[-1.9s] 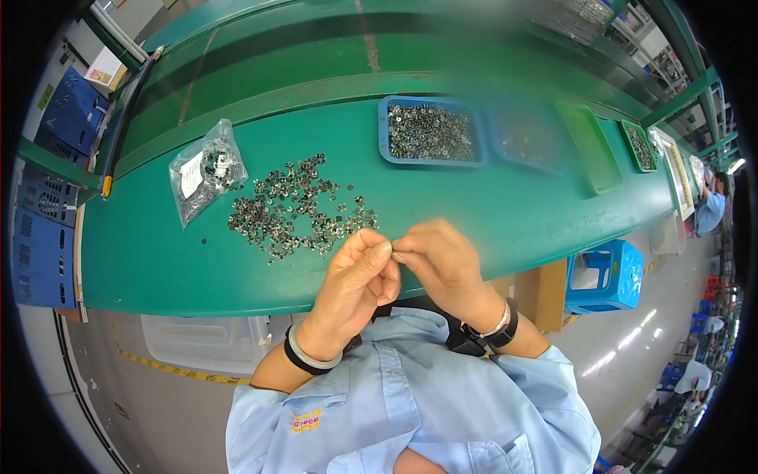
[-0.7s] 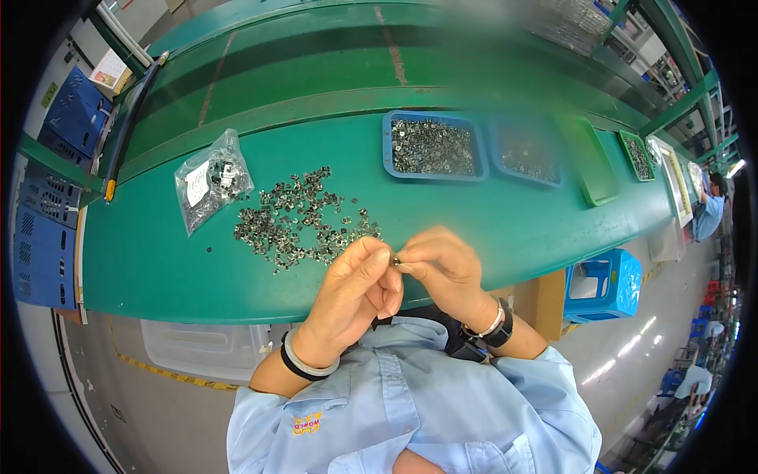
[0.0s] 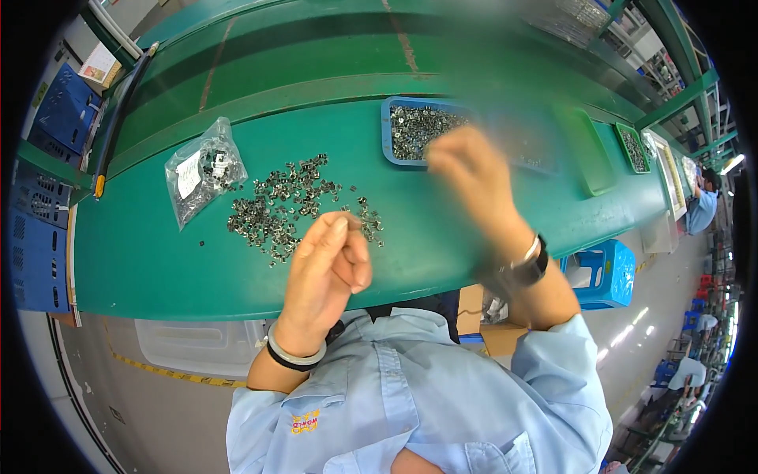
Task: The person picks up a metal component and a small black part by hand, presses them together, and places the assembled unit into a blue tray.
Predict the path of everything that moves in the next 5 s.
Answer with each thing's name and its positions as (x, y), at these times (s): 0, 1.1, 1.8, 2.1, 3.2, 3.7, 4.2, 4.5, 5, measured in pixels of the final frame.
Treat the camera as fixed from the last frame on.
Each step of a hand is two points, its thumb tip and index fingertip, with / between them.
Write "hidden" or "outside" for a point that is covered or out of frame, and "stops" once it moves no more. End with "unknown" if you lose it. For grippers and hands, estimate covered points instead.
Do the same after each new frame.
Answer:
small black and metal component: hidden (392, 233) (390, 237) (391, 242) (395, 254) (392, 254) (394, 252) stops
left hand: (342, 223)/(358, 227) (382, 238)/(386, 236) (376, 234)/(392, 239) (375, 232)/(388, 239) (378, 244)/(387, 251) (376, 247)/(381, 252) (381, 254)/(387, 253) stops
right hand: (432, 160)/(435, 154) (410, 235)/(407, 226) (401, 244)/(403, 230) (401, 246)/(404, 233) (400, 259)/(405, 246) (395, 259)/(400, 249) (397, 257)/(403, 245) stops

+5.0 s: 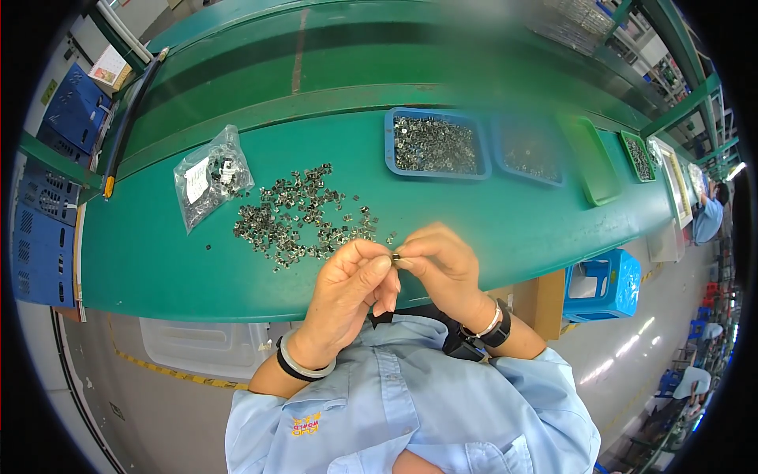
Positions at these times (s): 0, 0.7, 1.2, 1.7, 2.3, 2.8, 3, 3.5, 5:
small black and metal component: (396, 256) (403, 241) hidden hidden hidden hidden hidden hidden hidden
left hand: (381, 258)/(387, 260) (376, 253)/(386, 250) (331, 247)/(345, 243) (373, 253)/(384, 252) (374, 252)/(392, 262) stops
right hand: (398, 261)/(403, 252) (411, 239)/(411, 232) (422, 205)/(419, 194) (401, 263)/(401, 246) (399, 263)/(402, 249) (396, 264)/(397, 253) (393, 268)/(396, 256) (396, 267)/(402, 256) (399, 267)/(401, 258)

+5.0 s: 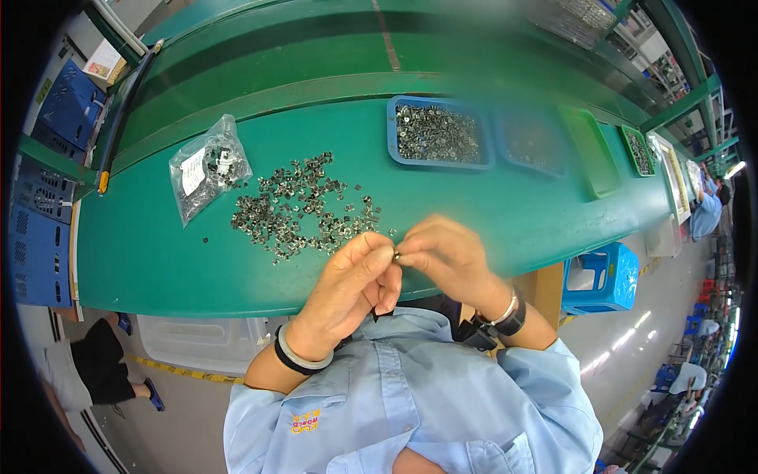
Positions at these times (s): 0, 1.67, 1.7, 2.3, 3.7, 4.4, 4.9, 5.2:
small black and metal component: (392, 232) (386, 245) (385, 245) (389, 253) (398, 261) (397, 253) stops
right hand: (403, 258)/(405, 248) (393, 256)/(388, 240) (393, 256)/(389, 240) (396, 257)/(399, 247) (401, 265)/(406, 256) stops

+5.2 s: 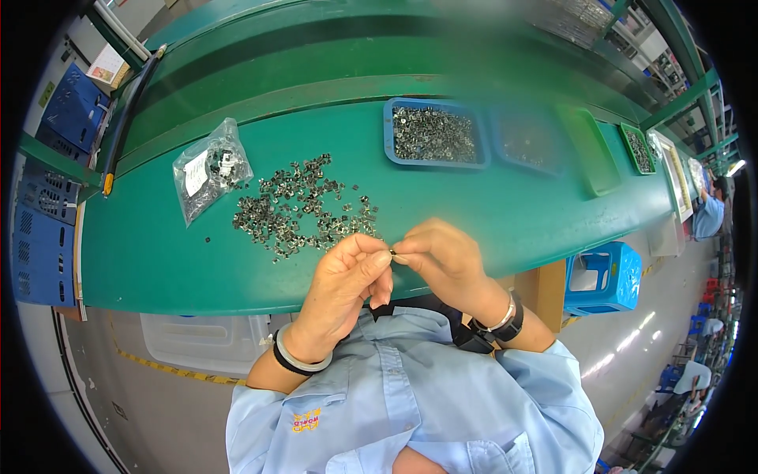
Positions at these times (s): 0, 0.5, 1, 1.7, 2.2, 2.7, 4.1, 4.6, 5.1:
small black and metal component: hidden hidden hidden hidden hidden (377, 224) (389, 252) (390, 252) (398, 250)
left hand: (382, 251)/(386, 253) (384, 251)/(386, 263) (385, 246)/(393, 258) (393, 246)/(400, 255) (334, 240)/(346, 239) (351, 238)/(364, 238) (377, 243)/(385, 250) stops
right hand: (398, 260)/(402, 251) (400, 266)/(404, 257) (401, 260)/(405, 252) (408, 252)/(409, 243) (432, 148)/(431, 140) (387, 230)/(384, 216) (395, 254)/(399, 245) (396, 258)/(399, 246) (402, 257)/(405, 247)

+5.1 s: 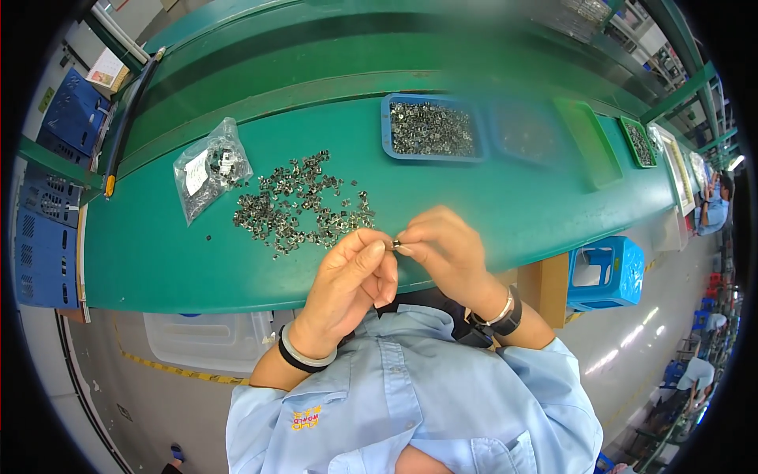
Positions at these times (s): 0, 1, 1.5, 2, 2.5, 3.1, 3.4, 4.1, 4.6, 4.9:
small black and metal component: hidden (379, 235) (379, 235) (382, 252) (396, 253) (404, 247) (412, 245) (410, 253) hidden hidden
left hand: (376, 240)/(385, 246) (342, 235)/(356, 237) (329, 234)/(344, 234) (373, 248)/(382, 250) (383, 249)/(393, 256) (389, 243)/(392, 250) (389, 241)/(397, 245) (394, 248)/(397, 251) (365, 245)/(377, 248) (365, 250)/(379, 251)
right hand: (401, 251)/(404, 240) (440, 165)/(445, 157) (395, 243)/(395, 230) (396, 261)/(394, 246) (405, 259)/(404, 247) (409, 260)/(411, 247) (412, 256)/(416, 245) (411, 260)/(414, 253) (434, 134)/(431, 120) (380, 198)/(371, 188)

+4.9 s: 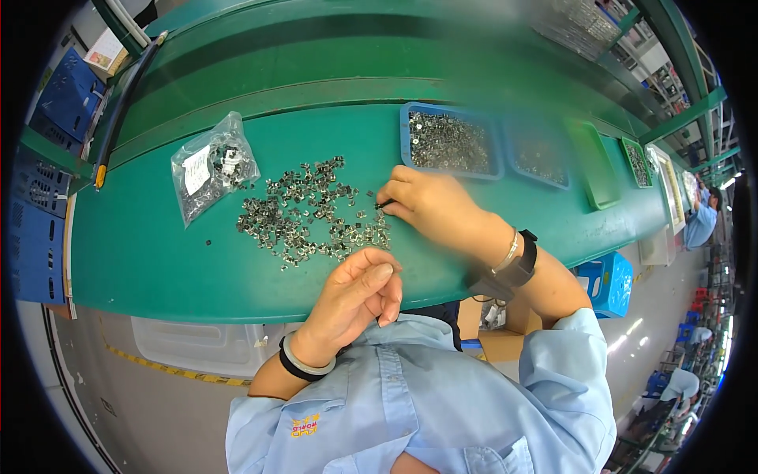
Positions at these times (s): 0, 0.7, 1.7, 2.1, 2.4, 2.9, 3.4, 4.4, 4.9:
small black and metal component: (379, 206) (413, 256) (422, 263) (427, 268) (428, 270) hidden hidden hidden hidden
small black and metal component: (370, 193) (370, 193) (370, 193) (370, 193) (370, 193) (370, 193) (367, 190) (417, 258) (417, 256)
left hand: (382, 266)/(395, 268) (397, 255)/(406, 253) (406, 256)/(408, 262) (403, 259)/(411, 265) (407, 261)/(410, 265) (387, 255)/(398, 259) (383, 258)/(397, 258) (402, 254)/(415, 259) (403, 253)/(413, 255)
right hand: (393, 211)/(384, 200) (417, 261)/(417, 251) (424, 267)/(427, 258) (424, 271)/(432, 263) (423, 274)/(430, 265) (469, 160)/(470, 154) (374, 196)/(376, 184) (419, 267)/(425, 250) (421, 264)/(426, 250)

